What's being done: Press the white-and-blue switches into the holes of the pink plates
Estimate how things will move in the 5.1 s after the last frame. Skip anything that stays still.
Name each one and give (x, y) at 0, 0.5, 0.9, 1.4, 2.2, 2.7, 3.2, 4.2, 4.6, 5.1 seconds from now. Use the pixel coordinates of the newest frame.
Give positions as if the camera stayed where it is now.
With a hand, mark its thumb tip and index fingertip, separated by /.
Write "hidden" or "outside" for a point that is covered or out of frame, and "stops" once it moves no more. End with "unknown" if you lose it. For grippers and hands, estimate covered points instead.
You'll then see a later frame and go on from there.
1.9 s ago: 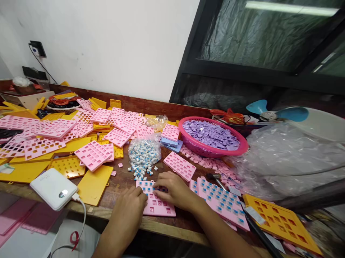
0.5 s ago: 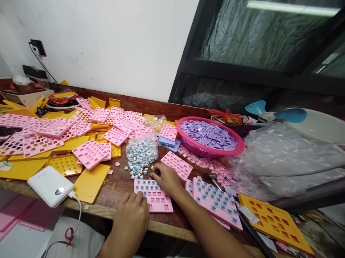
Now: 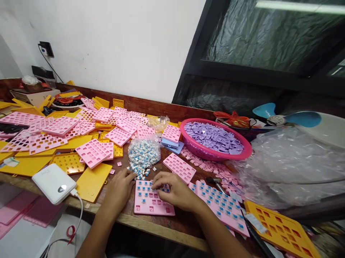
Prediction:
pink plate with square holes: (154, 198) (152, 192) (152, 191) (152, 189) (163, 205) (163, 206) (158, 194) stops
left hand: (133, 179)/(137, 176) (137, 195)/(141, 193) (147, 206)/(151, 207) (151, 204)/(153, 210) (149, 214)/(148, 221) (147, 210)/(147, 214) (146, 194)/(145, 195) (134, 187)/(136, 189) (158, 206)/(162, 209) (160, 208)/(166, 208)
right hand: (159, 191)/(150, 191) (152, 192)/(148, 190) (153, 191)/(149, 191) (153, 188)/(152, 192) (158, 172)/(155, 165) (157, 174)/(154, 173) (158, 183)/(151, 178) (163, 192)/(159, 191) (164, 191)/(160, 191) (167, 193)/(161, 195)

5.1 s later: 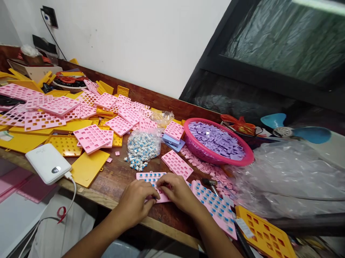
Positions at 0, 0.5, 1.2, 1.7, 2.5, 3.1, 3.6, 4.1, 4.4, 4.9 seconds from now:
left hand: (154, 201)/(161, 202) (153, 197)/(161, 203) (154, 197)/(157, 200) (155, 196)/(156, 200) (129, 172)/(131, 171) (132, 173)/(136, 170) (156, 196)/(161, 197) (151, 190)/(163, 185) (153, 195)/(161, 191) (153, 196)/(156, 195)
right hand: (163, 187)/(157, 188) (161, 186)/(157, 188) (161, 186)/(157, 187) (161, 186)/(156, 186) (135, 165)/(134, 164) (163, 177)/(162, 178) (160, 182)/(158, 184) (159, 181)/(156, 184) stops

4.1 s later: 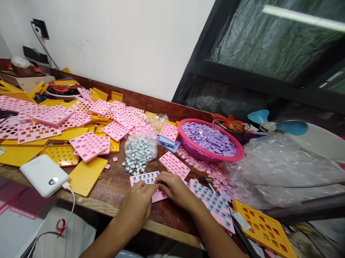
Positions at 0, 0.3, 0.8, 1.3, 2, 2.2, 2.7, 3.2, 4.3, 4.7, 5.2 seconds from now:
white-and-blue switch: hidden hidden hidden hidden hidden (147, 168) (164, 184) hidden hidden hidden hidden
left hand: (150, 193)/(162, 187) (153, 197)/(160, 193) (152, 199)/(155, 198) (151, 193)/(154, 196) (153, 191)/(155, 193) (152, 192)/(154, 193) (128, 172)/(134, 174) (126, 171)/(128, 170) (155, 192)/(156, 195) stops
right hand: (157, 183)/(154, 186) (158, 184)/(154, 188) (156, 185)/(154, 187) (144, 173)/(137, 173) (139, 170)/(137, 170) (149, 170)/(143, 168) (166, 187)/(160, 184) (165, 187)/(162, 188) stops

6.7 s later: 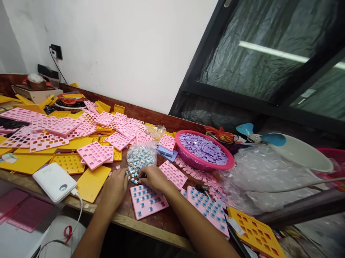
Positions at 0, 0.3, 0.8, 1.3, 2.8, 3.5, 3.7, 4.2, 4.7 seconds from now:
pink plate with square holes: (148, 199) (150, 198) (148, 198) (147, 197) (150, 197) (221, 212) (214, 205) stops
pink plate with square holes: (173, 174) (173, 174) (173, 174) (173, 174) (173, 174) (173, 174) (173, 174) (169, 170) (163, 187)
left hand: (127, 175)/(129, 172) (157, 199)/(161, 198) (162, 199)/(161, 202) (160, 198)/(162, 201) (147, 212)/(150, 185) (165, 217)/(167, 196) (161, 216)/(164, 199) (128, 184)/(133, 177) (128, 184)/(132, 174)
right hand: (140, 181)/(140, 179) (165, 197)/(165, 196) (165, 205)/(164, 204) (166, 203)/(162, 205) (168, 217)/(168, 202) (243, 222)/(237, 210) (237, 220)/(235, 213) (170, 182)/(170, 164) (153, 179)/(166, 176)

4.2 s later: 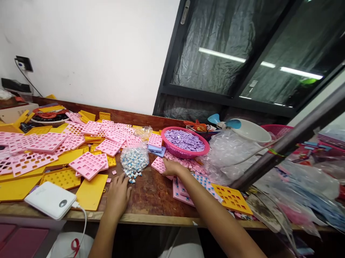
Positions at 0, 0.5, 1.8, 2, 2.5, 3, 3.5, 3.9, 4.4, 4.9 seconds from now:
pink plate with square holes: (162, 166) (159, 182) (154, 192) (155, 193) (157, 195) (156, 195) stops
white-and-blue switch: hidden hidden (135, 182) (137, 184) (140, 188) hidden hidden hidden hidden hidden
left hand: (128, 186)/(130, 178) (127, 186)/(129, 176) (135, 183)/(138, 179) (139, 185)/(142, 184) (143, 185)/(139, 189) (141, 186)/(144, 183) (141, 186)/(144, 186) (141, 186)/(143, 188) (131, 184)/(132, 179) (132, 184)/(135, 184)
right hand: (164, 176)/(162, 160) (149, 176)/(159, 171) (144, 185)/(142, 184) (146, 185)/(142, 183) (148, 187)/(145, 185) (144, 188)/(144, 186) (145, 187)/(143, 186) (146, 186)/(144, 187) (143, 195)/(145, 191) (137, 182)/(132, 179)

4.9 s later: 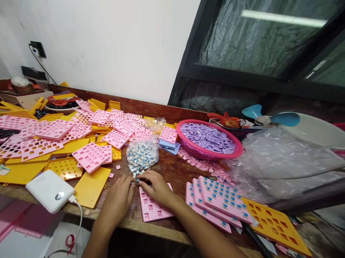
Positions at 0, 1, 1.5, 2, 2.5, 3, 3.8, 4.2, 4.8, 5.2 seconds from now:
pink plate with square holes: (158, 202) (162, 201) (163, 201) (162, 201) (163, 202) (160, 199) (161, 200) (160, 199) (155, 194) (151, 200)
left hand: (133, 184)/(137, 184) (145, 191)/(150, 191) (147, 190)/(149, 191) (146, 191)/(149, 192) (147, 189)/(147, 192) (137, 184)/(143, 178) (146, 189)/(152, 190) (148, 191)/(155, 185) (148, 190)/(152, 191) (143, 190)/(152, 183)
right hand: (140, 182)/(135, 178) (146, 177)/(145, 177) (160, 186)/(155, 188) (159, 186)/(156, 187) (157, 186)/(154, 186) (147, 176)/(142, 172) (161, 180)/(159, 181) (157, 183)/(155, 185) (154, 181)/(152, 183) (150, 184)/(147, 183)

